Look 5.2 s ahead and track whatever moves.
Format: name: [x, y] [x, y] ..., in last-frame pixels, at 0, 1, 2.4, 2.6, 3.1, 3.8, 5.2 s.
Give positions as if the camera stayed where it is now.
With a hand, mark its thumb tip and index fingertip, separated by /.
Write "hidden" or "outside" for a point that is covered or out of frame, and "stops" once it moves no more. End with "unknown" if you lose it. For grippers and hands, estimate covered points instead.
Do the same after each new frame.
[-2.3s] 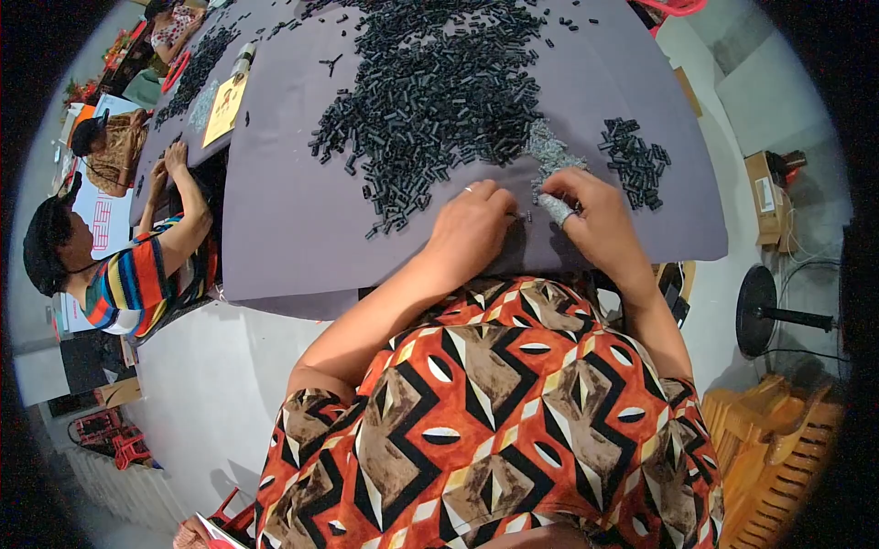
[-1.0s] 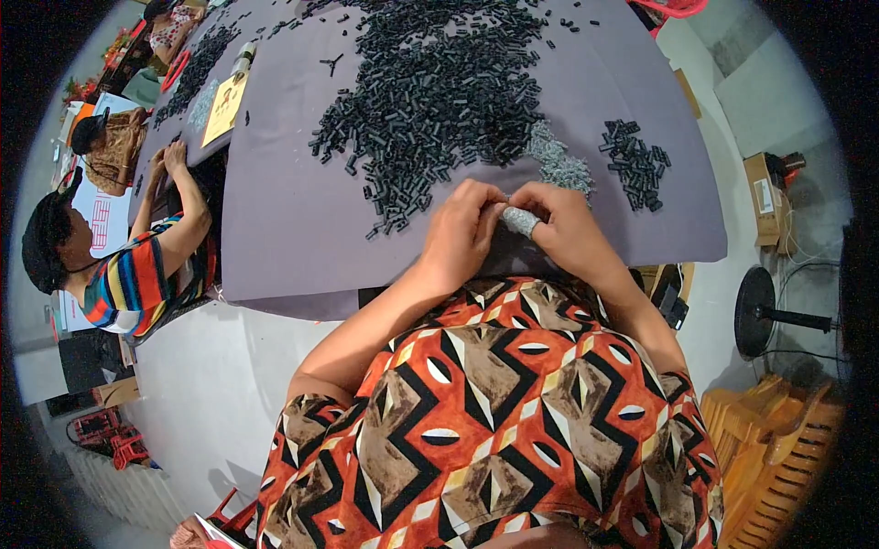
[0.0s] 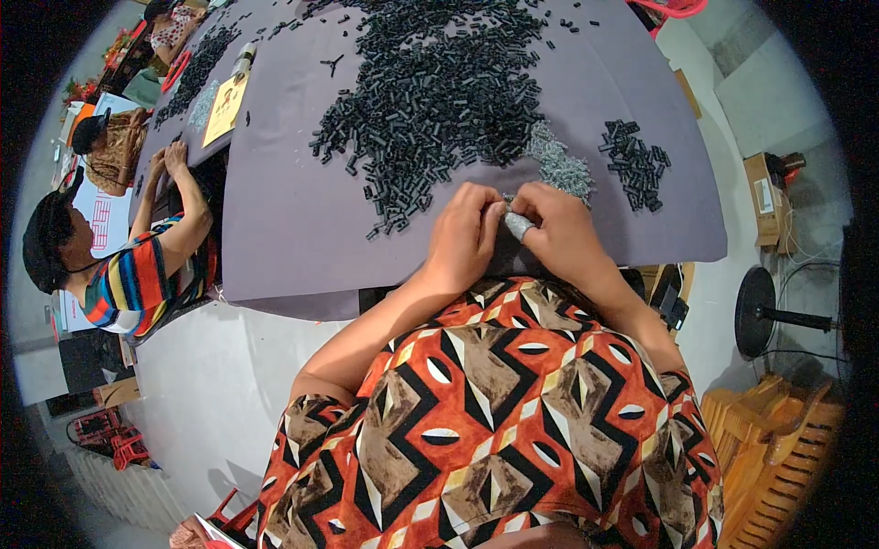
small black plastic sleeve: hidden hidden hidden hidden hidden [442, 177] [494, 209]
left hand: [498, 207]/[494, 201] [497, 202]/[493, 207] [450, 181]/[447, 179] [432, 170]/[429, 163] [441, 168]/[438, 161] [430, 173]/[429, 163] [490, 213]/[496, 202]

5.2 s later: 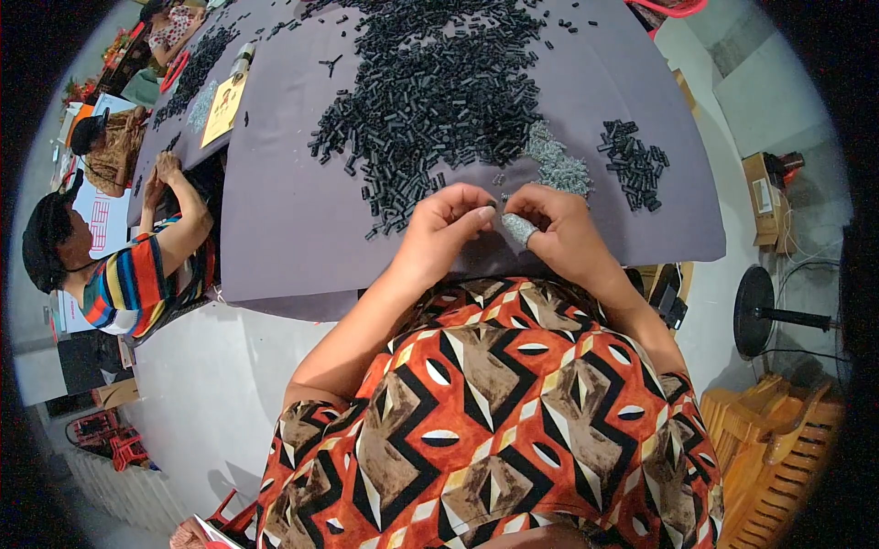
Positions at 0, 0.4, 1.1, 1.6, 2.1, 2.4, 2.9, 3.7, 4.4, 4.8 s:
small black plastic sleeve: [493, 209] [490, 206] [499, 236] [497, 230] [499, 255] [488, 242] [463, 218] [467, 221] stops
left hand: [489, 213]/[495, 202] [480, 201]/[489, 194] [498, 243]/[502, 242] [490, 231]/[499, 228] [489, 253]/[502, 254] [479, 245]/[485, 244] [455, 221]/[463, 218] [461, 229]/[469, 221] stops
right hand: [516, 227]/[513, 214] [513, 224]/[512, 212] [522, 238]/[510, 227] [512, 245]/[500, 224] [513, 261]/[504, 250] [527, 228]/[517, 213] [518, 184]/[508, 173] [533, 192]/[519, 177] [544, 228]/[534, 212] [536, 236]/[526, 217]

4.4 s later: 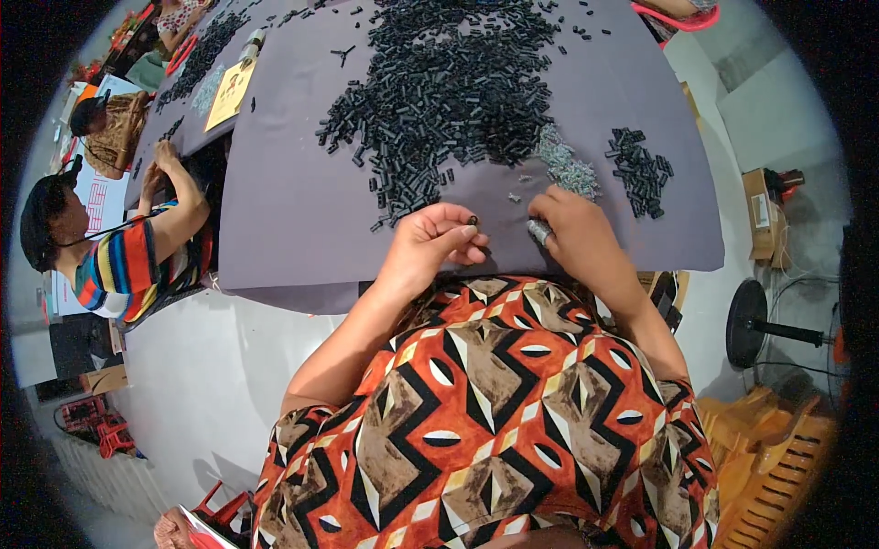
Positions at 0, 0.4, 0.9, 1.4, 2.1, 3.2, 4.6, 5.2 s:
small black plastic sleeve: [472, 221] [474, 226] [474, 229] [477, 226] [480, 229] [498, 225] [504, 219] hidden
left hand: [468, 227]/[474, 222] [470, 231]/[476, 223] [468, 236]/[475, 226] [470, 233]/[477, 223] [474, 234]/[482, 228] [493, 231]/[498, 231] [497, 222]/[503, 222] [501, 234]/[508, 239]
right hand: [548, 230]/[540, 213] [541, 237]/[532, 218] [481, 189]/[460, 174] [473, 180]/[455, 168] [496, 229]/[491, 221] [519, 218]/[516, 203] [517, 235]/[517, 214] [501, 244]/[509, 228]

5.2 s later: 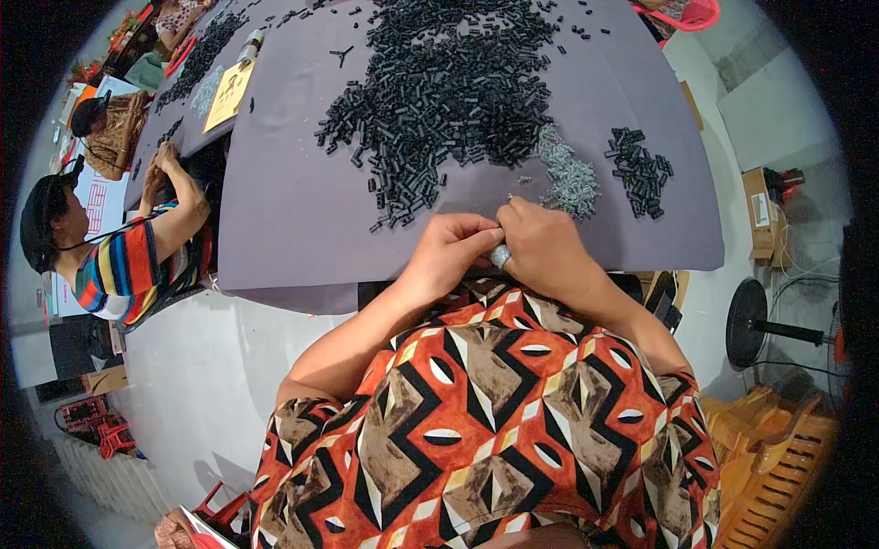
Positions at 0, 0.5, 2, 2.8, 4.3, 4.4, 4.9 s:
left hand: [500, 235]/[508, 240] [479, 213]/[480, 206] [487, 204]/[492, 192] [477, 203]/[479, 197] outside outside outside
right hand: [501, 245]/[509, 229] [532, 212]/[542, 199] [547, 221]/[541, 203] [536, 219]/[524, 197] [536, 222]/[525, 203] stops

